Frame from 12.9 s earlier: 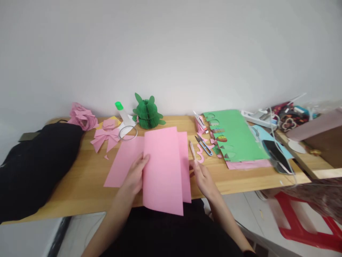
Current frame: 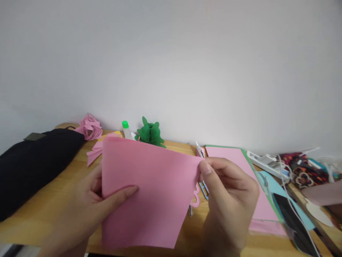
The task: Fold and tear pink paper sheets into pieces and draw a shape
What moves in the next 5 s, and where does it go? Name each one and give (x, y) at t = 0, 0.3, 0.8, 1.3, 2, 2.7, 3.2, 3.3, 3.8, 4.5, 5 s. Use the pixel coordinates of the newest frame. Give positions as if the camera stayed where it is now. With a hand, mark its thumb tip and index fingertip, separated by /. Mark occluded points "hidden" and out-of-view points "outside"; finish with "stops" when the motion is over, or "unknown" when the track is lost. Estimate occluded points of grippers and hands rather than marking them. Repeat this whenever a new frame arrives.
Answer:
pink paper sheet with center crease: (148, 194) (147, 194) (152, 192) (156, 193) (162, 205) (176, 186) (161, 183) (159, 183) hidden hidden (161, 171)
left hand: (137, 183)/(128, 164) (136, 184)/(128, 166) (139, 189)/(135, 167) (118, 167)/(117, 158) (122, 161)/(119, 157) (142, 140)/(139, 139) (128, 124)/(127, 124) (113, 110)/(116, 112) unknown
right hand: (201, 163)/(197, 170) (200, 163)/(196, 171) (198, 161)/(195, 164) (195, 163)/(193, 167) (204, 156)/(201, 158) (217, 151)/(217, 151) (220, 147)/(215, 152) (230, 138)/(223, 146) unknown

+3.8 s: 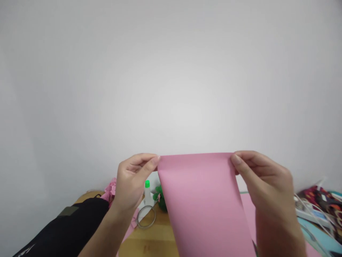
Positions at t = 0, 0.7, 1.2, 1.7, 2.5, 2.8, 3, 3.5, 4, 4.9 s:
pink paper sheet with center crease: (204, 203) (207, 207) (203, 199) outside outside outside outside outside outside outside
left hand: (163, 159)/(161, 159) (162, 160)/(164, 158) (185, 178)/(183, 174) (193, 223)/(194, 223) outside outside outside outside outside outside
right hand: (230, 157)/(230, 161) (233, 151)/(232, 155) (230, 152)/(228, 159) outside outside outside outside outside outside outside

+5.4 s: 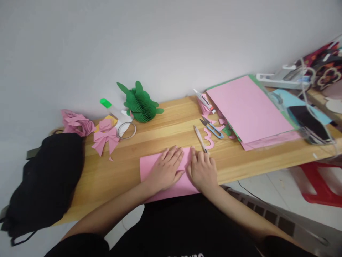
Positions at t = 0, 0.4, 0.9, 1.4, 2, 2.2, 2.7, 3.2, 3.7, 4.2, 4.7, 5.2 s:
pink paper sheet with center crease: (169, 174) (168, 174) (169, 173) (169, 173) (165, 172) (164, 162) (176, 149) (164, 151) (161, 154) (171, 158) (171, 177) (164, 159)
left hand: (183, 170)/(184, 152) (159, 174)/(156, 156) (152, 175)/(147, 159) (154, 175)/(148, 158) (153, 152)/(158, 153) (154, 147)/(158, 150) (113, 141)/(117, 148) (153, 135)/(152, 143) (140, 144)/(146, 148) (174, 167)/(165, 140) (162, 177)/(167, 151) (128, 156)/(128, 147)
right hand: (190, 161)/(192, 147) (190, 160)/(192, 147) (191, 158)/(191, 150) (173, 155)/(170, 151) (165, 150)/(163, 154) (167, 146)/(164, 150) (182, 129)/(182, 136) (179, 128)/(175, 135) (193, 132)/(184, 143) (174, 146)/(183, 154) (177, 153)/(186, 164) (191, 132)/(196, 137)

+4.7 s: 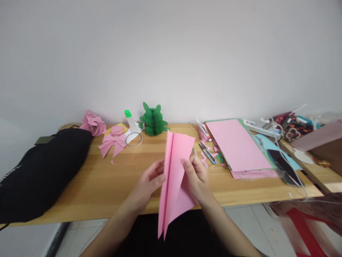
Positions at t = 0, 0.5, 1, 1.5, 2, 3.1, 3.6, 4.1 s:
pink paper sheet with center crease: (175, 180) (163, 171) (165, 173) stops
left hand: (171, 175)/(173, 160) (131, 161)/(133, 154) (155, 155)/(160, 148) (155, 155)/(160, 147) (155, 154)/(160, 147) (161, 155)/(162, 149) (159, 158)/(162, 151) (162, 161)/(161, 151)
right hand: (184, 160)/(187, 172) (191, 151)/(195, 156) (190, 151)/(193, 157) (190, 156)/(191, 162) (191, 158)/(191, 164) (189, 160)/(191, 163) (191, 167)/(193, 163) (195, 170)/(199, 164)

